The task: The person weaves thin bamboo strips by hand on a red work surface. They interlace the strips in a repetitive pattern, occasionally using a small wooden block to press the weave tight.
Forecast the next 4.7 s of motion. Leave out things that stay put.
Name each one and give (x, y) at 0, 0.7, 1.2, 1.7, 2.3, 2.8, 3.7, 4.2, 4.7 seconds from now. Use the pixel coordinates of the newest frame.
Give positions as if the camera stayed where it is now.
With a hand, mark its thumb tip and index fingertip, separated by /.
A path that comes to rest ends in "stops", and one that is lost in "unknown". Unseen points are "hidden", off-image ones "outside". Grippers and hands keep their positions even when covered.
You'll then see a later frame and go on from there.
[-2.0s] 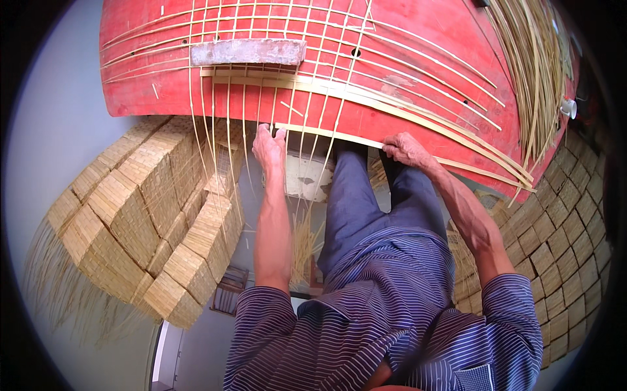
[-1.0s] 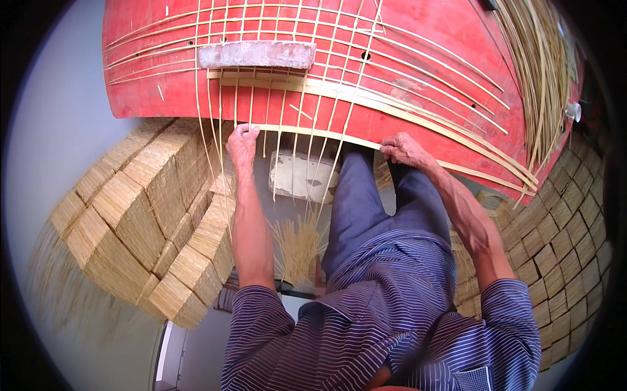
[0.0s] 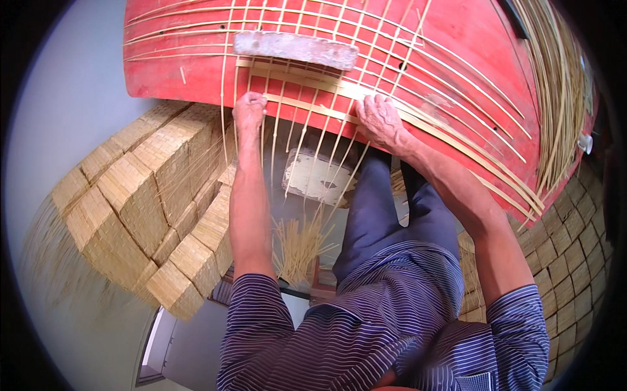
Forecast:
wide flat bamboo strip: (392, 134) (398, 121) (408, 123) (427, 134) (449, 148) (446, 148) (431, 160) (421, 160) (454, 161)
left hand: (266, 98)/(264, 98) (286, 94)/(281, 81) (294, 92)/(304, 73) (355, 118)/(351, 109) (370, 110)/(366, 103) (369, 108)/(365, 104) (377, 109)/(371, 105) (377, 111)/(372, 107) (383, 113)/(381, 116)
right hand: (365, 119)/(367, 108) (364, 109)/(369, 105) (366, 103)/(368, 99) (430, 147)/(435, 136) (452, 162)/(454, 151) (450, 162)/(451, 149) (403, 134)/(402, 140) (381, 123)/(378, 134) (460, 165)/(459, 167)

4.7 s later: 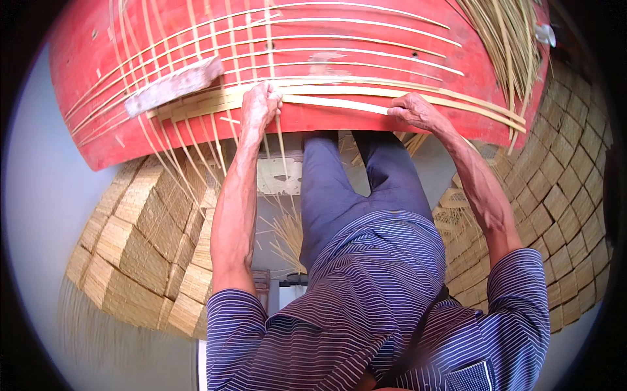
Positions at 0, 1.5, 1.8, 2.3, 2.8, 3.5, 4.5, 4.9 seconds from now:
wide flat bamboo strip: (377, 109) (383, 119) (386, 122) (412, 113) (416, 101) (421, 102) (441, 106) (441, 106)
left hand: (281, 96)/(280, 100) (341, 96)/(337, 93) (341, 96)/(334, 95) (340, 98)/(326, 99) (339, 95)/(326, 98) (340, 96)/(327, 98) (330, 94)/(317, 95) (330, 94)/(317, 96)
right hand: (386, 110)/(390, 113) (349, 104)/(350, 113) (355, 105)/(356, 116) (476, 141)/(476, 144) (471, 116)/(470, 116) (466, 113)/(464, 114) (496, 121)/(497, 124) (496, 122)/(495, 123)

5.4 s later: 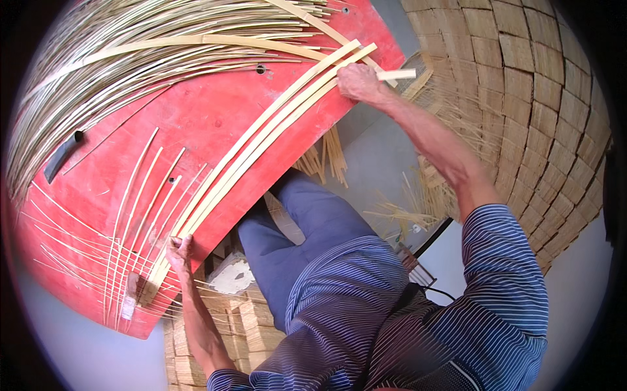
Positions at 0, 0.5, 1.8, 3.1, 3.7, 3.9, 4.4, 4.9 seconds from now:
wide flat bamboo strip: (251, 160) (238, 133) hidden (203, 133) (227, 167) stops
wide flat bamboo strip: hidden hidden hidden (441, 180) (305, 243) (232, 271) (173, 233) (187, 273)
left hand: (188, 234)/(182, 244) (186, 231)/(179, 241) (147, 254)/(143, 255) (175, 232)/(170, 235) (238, 311)/(227, 277) (177, 303)/(185, 293) (174, 301)/(167, 292) (181, 293)/(177, 285)
right hand: (345, 79)/(350, 78) (380, 174)/(380, 177) (332, 125)/(334, 125) (439, 194)/(437, 194) (280, 254)/(273, 253) (219, 282)/(212, 282) (210, 180)/(207, 178) (185, 283)/(183, 276)

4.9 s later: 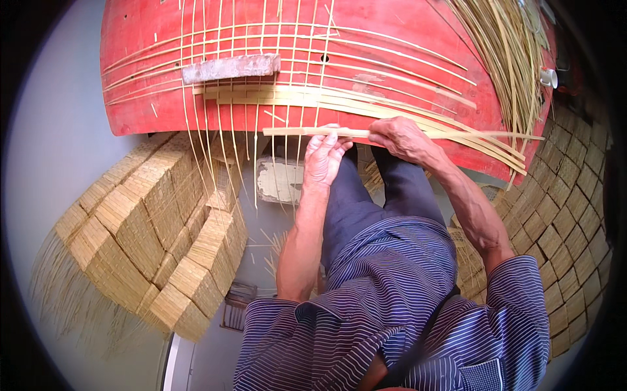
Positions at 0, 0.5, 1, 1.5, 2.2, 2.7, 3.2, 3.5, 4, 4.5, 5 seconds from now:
wide flat bamboo strip: (397, 136) (403, 143) (394, 148) (379, 145) (362, 146) (368, 142) (371, 143) (360, 141) (361, 135) stops
left hand: (328, 134)/(333, 125) (303, 144)/(295, 139) (292, 142)/(297, 143) (276, 144)/(266, 140) (253, 153)/(255, 152) (251, 139)/(239, 136) (250, 136)/(247, 137) (238, 141)/(237, 138) (229, 130)/(227, 127) (230, 125)/(228, 122) (231, 121)/(230, 117)
right hand: (377, 137)/(380, 132) (387, 141)/(393, 145) (372, 145)/(379, 149) (381, 147)/(386, 149) (365, 147)/(371, 154) (386, 146)/(390, 149) (383, 146)/(388, 147) (371, 143)/(378, 148) (368, 138)/(376, 140) (309, 128)/(313, 113) (302, 122)/(302, 111)

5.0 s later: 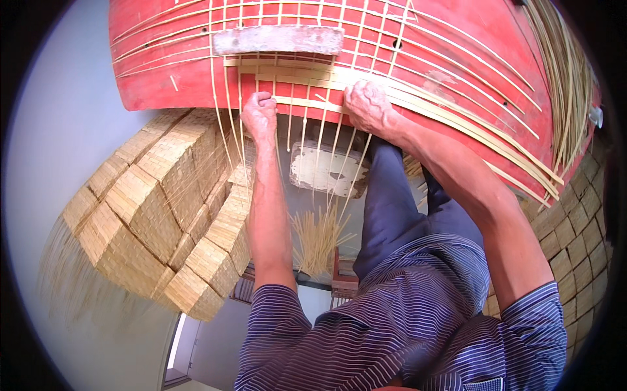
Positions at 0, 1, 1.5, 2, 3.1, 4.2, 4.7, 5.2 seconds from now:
wide flat bamboo strip: (421, 134) (429, 121) (444, 131) (448, 127) (452, 131) (456, 133) (456, 132) (434, 139)
left hand: (272, 100)/(269, 95) (300, 94)/(306, 75) (302, 88)/(307, 69) (370, 103)/(363, 95) (366, 103)/(359, 96) (371, 102)/(364, 95) (372, 100)/(364, 98) (376, 100)/(369, 96)
right hand: (358, 110)/(359, 97) (356, 101)/(357, 99) (373, 94)/(377, 90) (445, 133)/(446, 128) (429, 127)/(428, 117) (433, 121)/(433, 115) (429, 117)/(434, 116) (387, 112)/(387, 121)

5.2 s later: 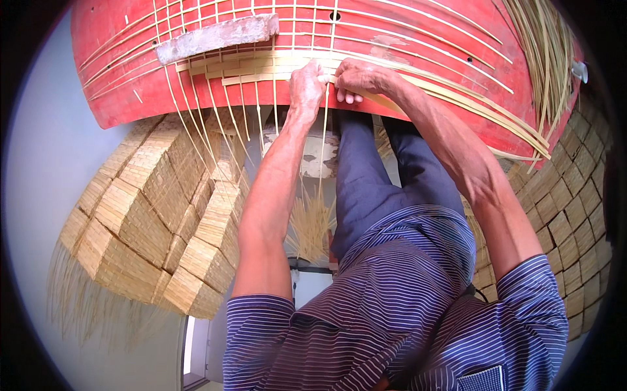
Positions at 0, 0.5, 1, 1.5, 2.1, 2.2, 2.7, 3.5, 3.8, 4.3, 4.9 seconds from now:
wide flat bamboo strip: (394, 107) (388, 131) (419, 106) (416, 94) (409, 93) (408, 94) (419, 117) (431, 125) (465, 125) (465, 110) (461, 108)
left hand: (328, 77)/(320, 74) (326, 77)/(325, 76) (322, 80)/(313, 78) (393, 89)/(385, 88) (391, 87)/(383, 86) (391, 87)/(384, 85) (391, 82)/(383, 84) (382, 85)/(374, 87) (390, 90)/(374, 85) stops
right hand: (339, 86)/(340, 95) (317, 83)/(319, 94) (425, 108)/(434, 119) (423, 96)/(423, 98) (418, 98)/(417, 101) (414, 98)/(411, 105) (388, 96)/(395, 104) (446, 134)/(445, 141) (502, 150)/(500, 151) (500, 130)/(501, 133) (497, 126)/(497, 129)

